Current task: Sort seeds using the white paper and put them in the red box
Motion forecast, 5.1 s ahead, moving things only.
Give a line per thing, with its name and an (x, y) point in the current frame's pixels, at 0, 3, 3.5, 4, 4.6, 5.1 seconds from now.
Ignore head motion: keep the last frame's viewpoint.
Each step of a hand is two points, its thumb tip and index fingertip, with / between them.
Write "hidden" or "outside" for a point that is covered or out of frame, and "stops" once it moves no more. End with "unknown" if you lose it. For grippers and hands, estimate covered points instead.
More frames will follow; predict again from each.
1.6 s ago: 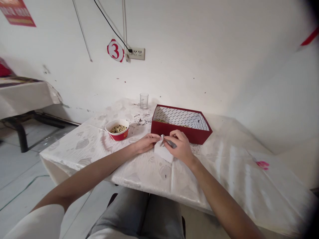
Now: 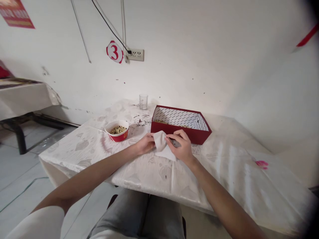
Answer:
white paper tissue: (163, 145) (158, 140) (153, 138) (155, 143) (157, 145) (158, 145)
left hand: (161, 139)/(163, 138) (160, 136)/(163, 133) (158, 130)/(165, 131) (163, 139)/(168, 138) (162, 139)/(165, 141) (162, 142)/(164, 138)
right hand: (168, 139)/(166, 136) (169, 125)/(173, 127) (159, 129)/(160, 131) (165, 139)/(163, 139) (163, 136)/(161, 137) (164, 136)/(164, 136)

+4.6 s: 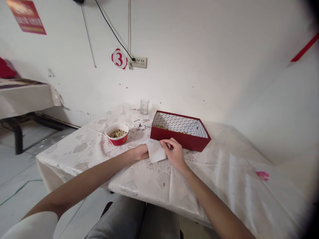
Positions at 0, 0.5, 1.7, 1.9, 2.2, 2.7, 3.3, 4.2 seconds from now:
left hand: (161, 144)/(164, 147) (162, 147)/(164, 144) (159, 144)/(160, 141) (162, 148)/(163, 146) stops

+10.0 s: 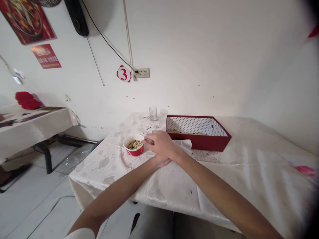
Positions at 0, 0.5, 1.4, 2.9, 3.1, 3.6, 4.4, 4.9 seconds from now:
white paper tissue: (183, 146) (175, 151) (171, 149) stops
left hand: (170, 144)/(170, 147) (177, 147)/(175, 147) (172, 143)/(172, 140) (176, 148)/(177, 145) (176, 148)/(176, 145) (179, 149)/(180, 144) (179, 149)/(178, 145) (176, 147)/(177, 144)
right hand: (142, 142)/(145, 143) (170, 125)/(174, 125) (176, 124)/(178, 125) (181, 148)/(178, 146) stops

